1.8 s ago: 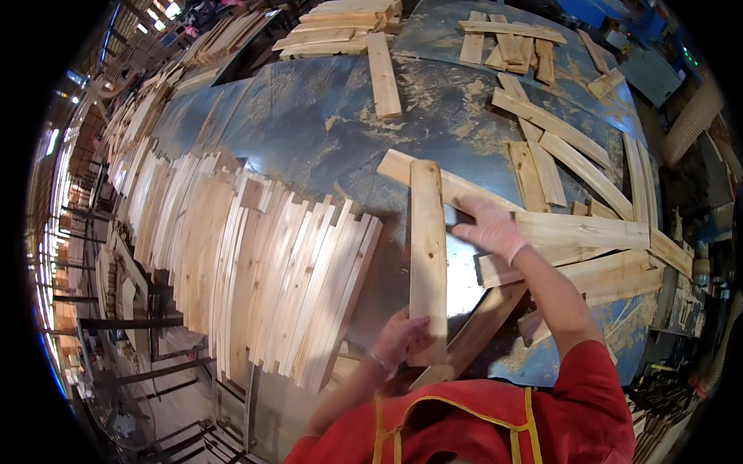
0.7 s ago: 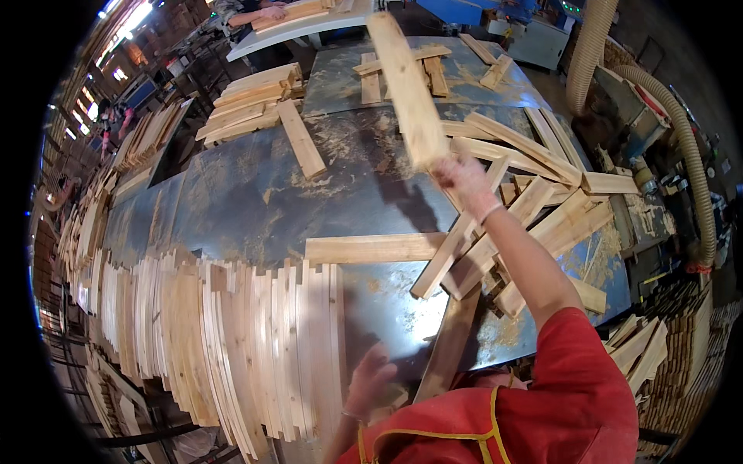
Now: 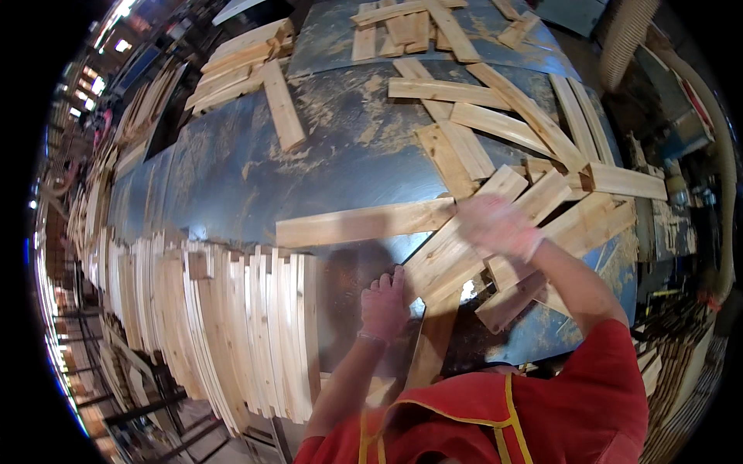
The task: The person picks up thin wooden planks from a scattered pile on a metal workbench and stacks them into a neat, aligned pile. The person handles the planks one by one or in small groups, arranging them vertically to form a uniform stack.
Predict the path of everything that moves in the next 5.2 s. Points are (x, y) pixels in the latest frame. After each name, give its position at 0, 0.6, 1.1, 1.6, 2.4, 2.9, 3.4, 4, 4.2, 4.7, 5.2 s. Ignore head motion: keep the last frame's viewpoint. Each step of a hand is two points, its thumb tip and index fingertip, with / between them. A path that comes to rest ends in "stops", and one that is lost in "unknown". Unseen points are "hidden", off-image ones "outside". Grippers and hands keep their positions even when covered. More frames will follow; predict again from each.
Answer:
pale wooden plank: (365, 223) (365, 223) (365, 223) (365, 223) (365, 223) (365, 223) (344, 218) (343, 300) (334, 318) (336, 331) (336, 331)
pale wooden plank: (459, 238) (325, 325) (314, 333) (314, 333) hidden hidden hidden hidden hidden hidden hidden
pale wooden plank: (511, 226) (489, 266) (335, 300) (327, 329) hidden hidden hidden hidden hidden hidden hidden
tan wooden plank: (435, 331) (435, 331) (435, 331) (425, 308) (331, 322) (306, 358) hidden hidden hidden hidden hidden
tan wooden plank: (450, 166) (450, 166) (450, 166) (457, 184) (474, 183) (325, 251) (346, 334) hidden hidden hidden hidden
left hand: (411, 309)/(397, 271) (331, 401)/(320, 384) (337, 375)/(323, 357) (424, 370)/(424, 345) (341, 374)/(326, 358) (355, 374)/(313, 342) (229, 380)/(207, 368) (348, 351)/(331, 327) (338, 352)/(325, 329) (421, 367)/(407, 331) (401, 339)/(390, 318)
right hand: (469, 240)/(459, 218) (531, 278)/(522, 253) (335, 360)/(343, 341) (441, 195)/(466, 175) (478, 233)/(495, 189) (356, 371)/(351, 312) (403, 235)/(393, 191) (356, 384)/(360, 369) (392, 358)/(377, 333) (450, 317)/(438, 306) (449, 230)/(430, 239)

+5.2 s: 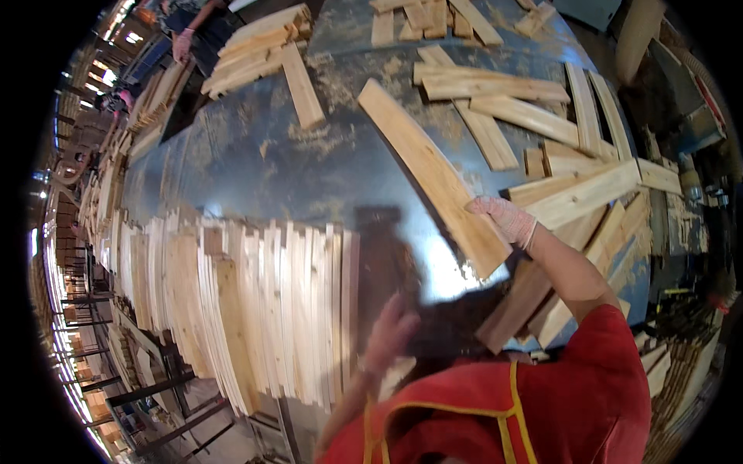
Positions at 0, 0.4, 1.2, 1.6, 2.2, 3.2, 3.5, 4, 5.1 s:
long wide wooden plank: (434, 176) (443, 295) (653, 414) hidden hidden hidden hidden hidden hidden
pale wooden plank: (578, 197) (578, 197) (475, 276) (446, 283) (337, 320) hidden hidden hidden hidden
long knotty wooden plank: hidden hidden (558, 168) (558, 168) (459, 160) (367, 307) (367, 307) (367, 307) hidden
tan knotty wooden plank: hidden hidden (523, 214) (523, 214) (523, 214) (474, 228) (491, 250) (457, 288) hidden
thin wooden plank: hidden hidden hidden hidden hidden (306, 317) (293, 312) (334, 264) (371, 308)
left hand: (416, 316)/(405, 296) (412, 346)/(410, 332) (476, 301)/(459, 262) (430, 307)/(438, 278) (358, 351)/(341, 339) (297, 401)/(309, 392) (272, 375)/(280, 354) (360, 393)/(349, 356) (350, 402)/(338, 396)
right hand: (468, 207)/(449, 216) (475, 312)/(473, 269) (632, 428)/(629, 430) (629, 296)/(640, 279) (475, 186)/(472, 163) (448, 264)/(450, 231) (481, 267)/(497, 263) (387, 354)/(385, 306) (500, 182)/(494, 178)

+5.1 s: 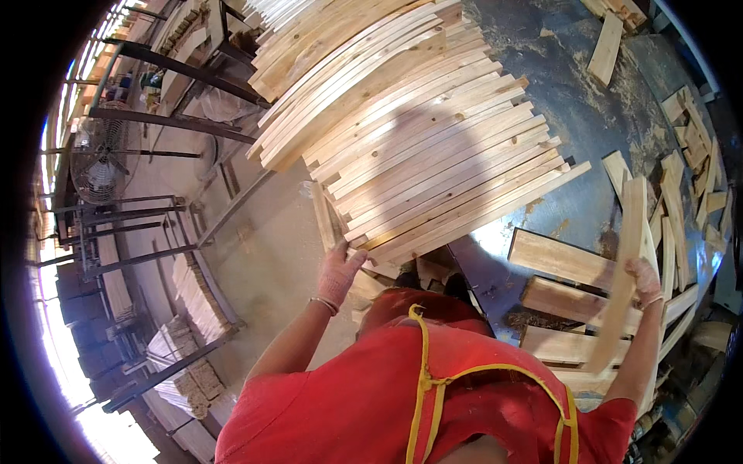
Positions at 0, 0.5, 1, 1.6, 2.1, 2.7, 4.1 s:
tan wooden plank: (625, 273) (460, 213) (419, 116) (368, 93) stops
short tan wooden plank: hidden (556, 293) (556, 293) (552, 239) (518, 203) (511, 202) hidden
long pale wooden plank: (618, 173) (618, 173) (618, 173) (618, 173) (607, 166) (575, 140) (580, 147)
tan wooden plank: hidden hidden hidden hidden hidden (598, 257) (537, 234)
left hand: (367, 257)/(356, 238) (354, 226)/(379, 238) (352, 191)/(360, 151) (495, 280)/(505, 244) (469, 233)/(475, 220) (465, 242)/(478, 217) (473, 261)/(491, 240)
right hand: (624, 269)/(621, 261) (511, 208)/(515, 210) (496, 221)/(506, 201) (530, 261)/(538, 248) (604, 206)/(622, 176) (611, 247)/(614, 251) (568, 210)/(595, 196)

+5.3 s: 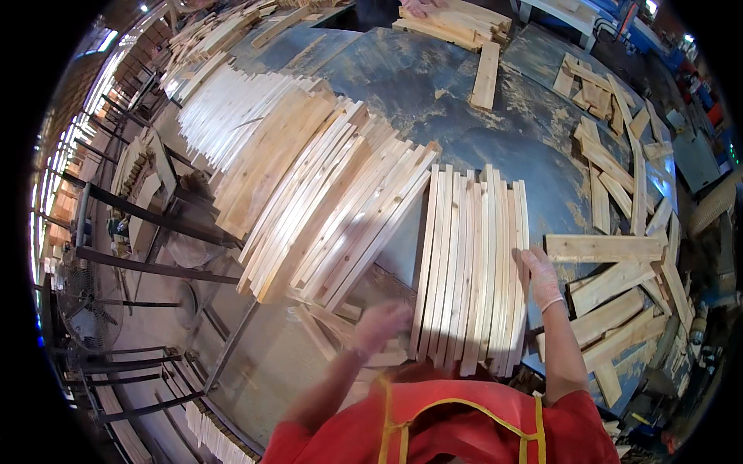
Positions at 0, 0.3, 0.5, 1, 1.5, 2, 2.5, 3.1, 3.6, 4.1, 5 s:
bundle of wooden planks: (471, 269) (476, 262) (494, 259) (601, 157) (462, 262) (444, 259) (443, 261) (452, 253) (444, 257) (444, 257) (440, 261)
tan wooden plank: hidden hidden hidden hidden (583, 238) (583, 238) (559, 231) hidden hidden hidden hidden
thin tan wooden plank: hidden hidden hidden hidden hidden hidden hidden (409, 214) (264, 152) (267, 173) (267, 173)
left hand: (405, 311)/(403, 313) (452, 252)/(420, 245) (478, 249)/(442, 237) (540, 207)/(494, 130) (401, 252)/(409, 233) (364, 321)/(360, 322) (365, 321)/(370, 326) (408, 267)/(415, 258) (248, 209)/(242, 189) (328, 285)/(328, 285) (379, 342)/(386, 342)
right hand: (525, 251)/(522, 245) (513, 259)/(526, 248) (530, 262)/(533, 249) (630, 247)/(635, 227) (495, 308)/(507, 292) (488, 292)/(488, 276) (541, 260)/(562, 242) (483, 292)/(491, 276) (459, 291)/(484, 271) (459, 295)/(495, 281) (459, 235)/(472, 206)

